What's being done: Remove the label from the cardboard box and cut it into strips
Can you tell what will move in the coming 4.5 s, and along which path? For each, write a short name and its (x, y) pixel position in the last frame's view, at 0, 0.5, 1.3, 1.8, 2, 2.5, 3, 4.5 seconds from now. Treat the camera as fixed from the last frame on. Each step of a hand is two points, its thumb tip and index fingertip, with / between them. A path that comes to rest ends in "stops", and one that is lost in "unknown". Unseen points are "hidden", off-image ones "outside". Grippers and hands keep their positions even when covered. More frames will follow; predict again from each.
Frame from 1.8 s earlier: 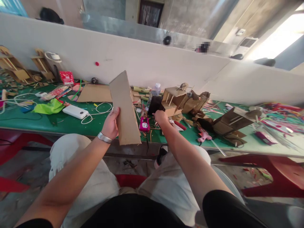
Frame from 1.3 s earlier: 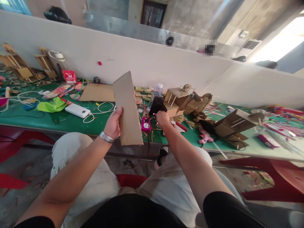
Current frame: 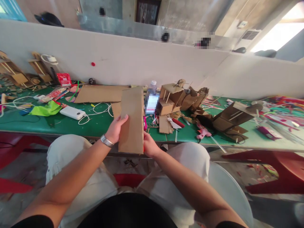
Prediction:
rectangular cardboard panel: (132, 120) (124, 125) (128, 128) (128, 129) (130, 129) (132, 131) (136, 133) (140, 138)
red and yellow handled scissors: (144, 141) (141, 136) (143, 136) (144, 136) (146, 137) (148, 136) (150, 134) (156, 133)
left hand: (128, 115)/(129, 113) (121, 121)/(121, 114) (126, 125)/(126, 118) (127, 125)/(126, 118) (128, 126)/(128, 119) (131, 129)/(130, 122) (133, 132)/(134, 123) (138, 138)/(140, 129)
right hand: (134, 137)/(132, 131) (138, 137)/(135, 132) (139, 132)/(141, 140) (139, 133)/(141, 140) (140, 132)/(139, 137) (140, 130)/(144, 138) (143, 129)/(147, 135) (150, 123)/(152, 133)

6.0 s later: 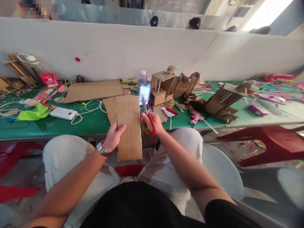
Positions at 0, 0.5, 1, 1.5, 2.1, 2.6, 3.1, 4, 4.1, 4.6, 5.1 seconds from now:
red and yellow handled scissors: (147, 118) (149, 117) (150, 116) (143, 121) (142, 123) (139, 128) (139, 127) (140, 126) (141, 126) (141, 126) (139, 128)
left hand: (127, 125)/(127, 121) (124, 122)/(124, 124) (122, 121)/(121, 125) (130, 129)/(138, 135) (121, 119)/(121, 118) (121, 121)/(121, 120) (123, 123)/(122, 123) (124, 124)/(124, 123) (125, 125)/(125, 124) (120, 121)/(121, 119) (122, 123)/(122, 121)
right hand: (141, 114)/(144, 120) (140, 113)/(143, 116) (142, 113)/(144, 115) (136, 118)/(138, 121) (135, 119)/(137, 124) (130, 124)/(134, 128) unknown

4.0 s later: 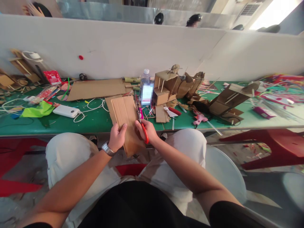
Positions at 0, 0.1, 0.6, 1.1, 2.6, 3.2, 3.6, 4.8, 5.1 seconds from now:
rectangular cardboard panel: (128, 125) (129, 127) (125, 125) (127, 125) (128, 127) (128, 126) (130, 129) (133, 120) (122, 114)
red and yellow handled scissors: (142, 126) (143, 125) (143, 125) (141, 128) (141, 128) (142, 128) (144, 127) (147, 123) (146, 124)
left hand: (127, 124)/(126, 123) (128, 124)/(127, 123) (123, 121)/(123, 118) (124, 122)/(125, 120) (126, 123)/(126, 122) (126, 122)/(127, 121) (128, 123)/(130, 122) (128, 122)/(130, 124) (116, 114)/(120, 114)
right hand: (134, 122)/(141, 129) (135, 121)/(142, 128) (135, 121)/(140, 127) (131, 125)/(137, 130) (129, 127)/(139, 130) (132, 124)/(141, 130) (134, 122)/(141, 129) (140, 119)/(141, 125) (139, 119)/(140, 125)

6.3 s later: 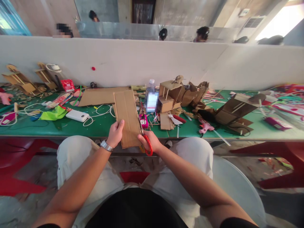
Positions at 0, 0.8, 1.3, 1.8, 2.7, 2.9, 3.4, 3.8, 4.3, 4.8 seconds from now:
rectangular cardboard panel: (128, 118) (129, 118) (132, 120) (133, 120) (87, 105) (89, 106) (85, 106) (90, 104) (105, 114) (107, 115)
red and yellow handled scissors: (145, 138) (145, 135) (146, 135) (147, 134) (160, 124) (158, 123) (158, 125) (159, 124) (158, 127) (161, 127)
left hand: (124, 120)/(124, 126) (130, 125)/(131, 128) (132, 126)/(134, 127) (133, 127)/(134, 127) (109, 120)/(105, 117) (107, 122)/(99, 115) (104, 122)/(101, 112) (107, 122)/(102, 111) (111, 123)/(109, 119) unknown
right hand: (135, 135)/(145, 140) (138, 129)/(146, 138) (137, 132)/(144, 138) (140, 129)/(146, 137) (154, 123)/(161, 121) (153, 124)/(160, 121) (155, 128)/(158, 123) (155, 125)/(159, 121) (157, 126)/(157, 122) (139, 130)/(138, 127)

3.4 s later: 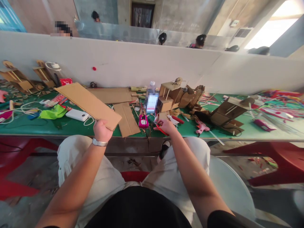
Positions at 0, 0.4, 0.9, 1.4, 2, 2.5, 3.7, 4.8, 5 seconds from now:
rectangular cardboard panel: (89, 105) (94, 104) (108, 114) (110, 114) (112, 115) hidden (118, 108) (126, 112) (123, 112)
rectangular cardboard panel: (127, 120) (127, 120) (127, 120) (127, 120) (127, 119) (132, 102) (134, 109) (141, 111) (139, 112)
left hand: (108, 121)/(104, 111) (110, 121)/(106, 111) (113, 123)/(111, 119) unknown
right hand: (155, 128)/(158, 124) (155, 125)/(159, 121) (157, 126)/(157, 122) (140, 130)/(139, 127) (137, 132)/(138, 130) (140, 126)/(141, 121) (143, 129)/(143, 129) (145, 131)/(142, 126) (143, 131)/(141, 129)

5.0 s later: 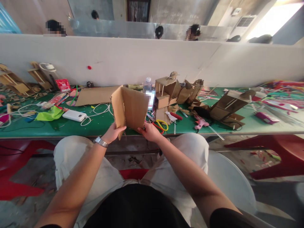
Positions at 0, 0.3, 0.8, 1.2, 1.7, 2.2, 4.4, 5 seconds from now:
rectangular cardboard panel: (118, 111) (119, 111) (118, 111) (117, 111) (118, 111) (118, 111) (99, 108) (98, 109)
rectangular cardboard panel: (135, 110) (138, 110) (136, 110) (136, 110) (138, 111) (140, 112) (116, 100) (113, 100)
left hand: (126, 126)/(127, 121) (126, 127)/(125, 121) (125, 128)/(126, 123) (126, 128)/(126, 125) (125, 128)/(125, 121) (124, 129)/(123, 122) (112, 119)/(111, 119) (111, 119)/(111, 118)

